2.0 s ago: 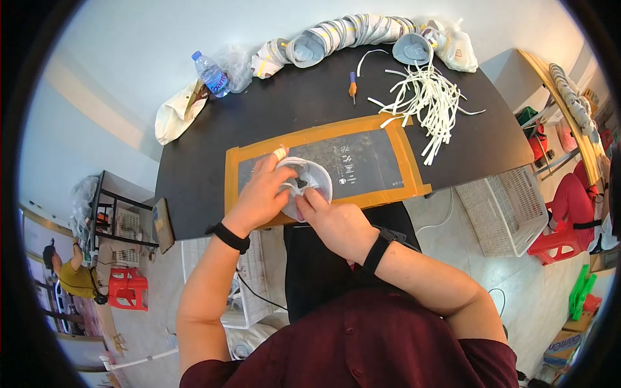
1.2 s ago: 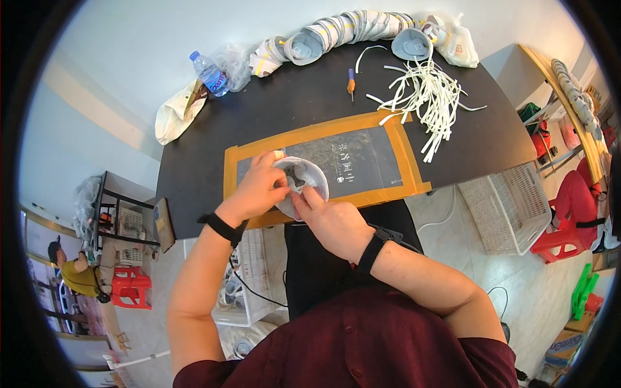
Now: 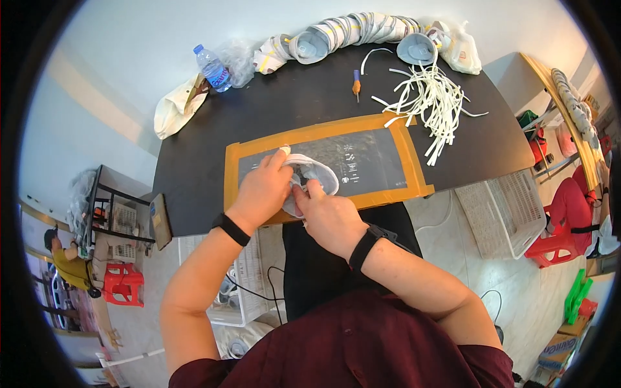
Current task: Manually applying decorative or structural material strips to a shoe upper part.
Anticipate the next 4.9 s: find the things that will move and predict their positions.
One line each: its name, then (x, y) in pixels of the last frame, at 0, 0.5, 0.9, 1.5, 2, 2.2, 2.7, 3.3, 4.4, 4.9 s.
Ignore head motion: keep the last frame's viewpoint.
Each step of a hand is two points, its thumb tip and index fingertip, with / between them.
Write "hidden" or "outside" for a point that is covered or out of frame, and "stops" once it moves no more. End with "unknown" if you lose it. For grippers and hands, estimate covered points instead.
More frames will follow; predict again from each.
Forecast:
white and pink shoe upper with grey lining: (310, 181) (309, 177) (306, 178) (305, 177) (307, 178) (307, 177) (305, 177) (306, 176) (317, 205) (316, 271)
left hand: (285, 186)/(285, 176) (282, 174)/(283, 169) (280, 171)/(280, 169) (282, 168)/(279, 168) (280, 169)/(280, 167) (281, 174)/(284, 168) (283, 171)/(284, 165) (283, 172)/(285, 166) (291, 215)/(298, 192) (302, 230)/(301, 244)
right hand: (310, 217)/(300, 190) (305, 204)/(303, 193) (305, 204)/(302, 191) (293, 197)/(296, 180) (308, 215)/(301, 194) (309, 208)/(303, 195) (309, 214)/(295, 182) (307, 215)/(297, 182) (338, 232)/(315, 211) (338, 264)/(331, 280)

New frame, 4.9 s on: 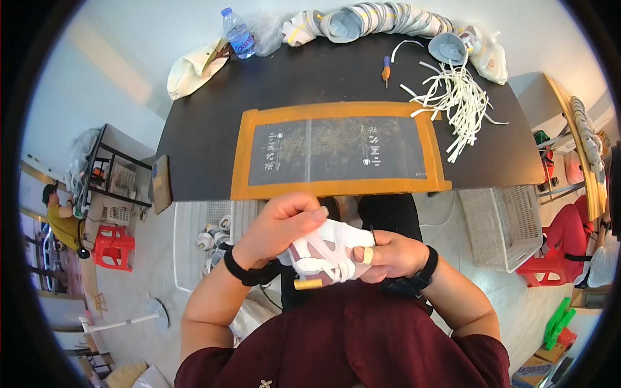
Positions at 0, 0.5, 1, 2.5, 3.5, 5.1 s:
white and pink shoe upper with grey lining: (328, 252) (326, 235) (320, 248) hidden hidden hidden
white and pink shoe upper with grey lining: (447, 48) (447, 48) (447, 48) (447, 48) (448, 23) (332, 204)
green-handled lacing hook: hidden (366, 246) hidden (406, 168) hidden (334, 187)
left hand: (319, 206)/(315, 222) (317, 267)/(307, 221) (317, 268)/(307, 237) (252, 203)/(255, 178) (297, 208)/(306, 176) (323, 203)/(324, 193)
right hand: (352, 247)/(341, 263) (351, 220)/(341, 238) (329, 238)/(321, 241) (405, 175)/(403, 177) (458, 46)/(455, 37) (342, 192)/(336, 149)

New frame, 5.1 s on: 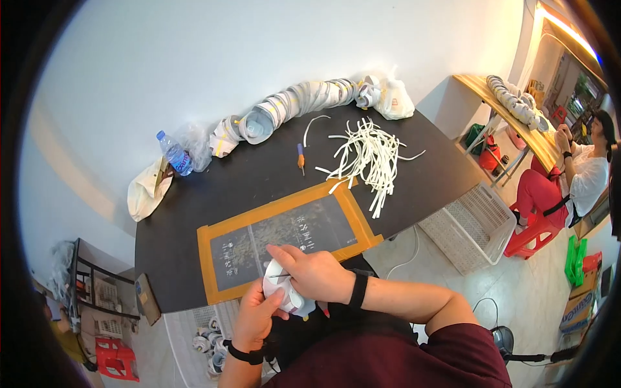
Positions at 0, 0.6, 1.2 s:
white and pink shoe upper with grey lining: (287, 288) (278, 267) (269, 255)
green-handled lacing hook: (283, 275) (293, 259) (304, 242)
white lace strip: hidden (323, 171) (305, 219)
left hand: (278, 290)/(278, 282) (268, 279)/(270, 268) (273, 263)/(272, 256)
right hand: (292, 277)/(274, 245) (336, 189)/(335, 185) (291, 254)/(291, 252)

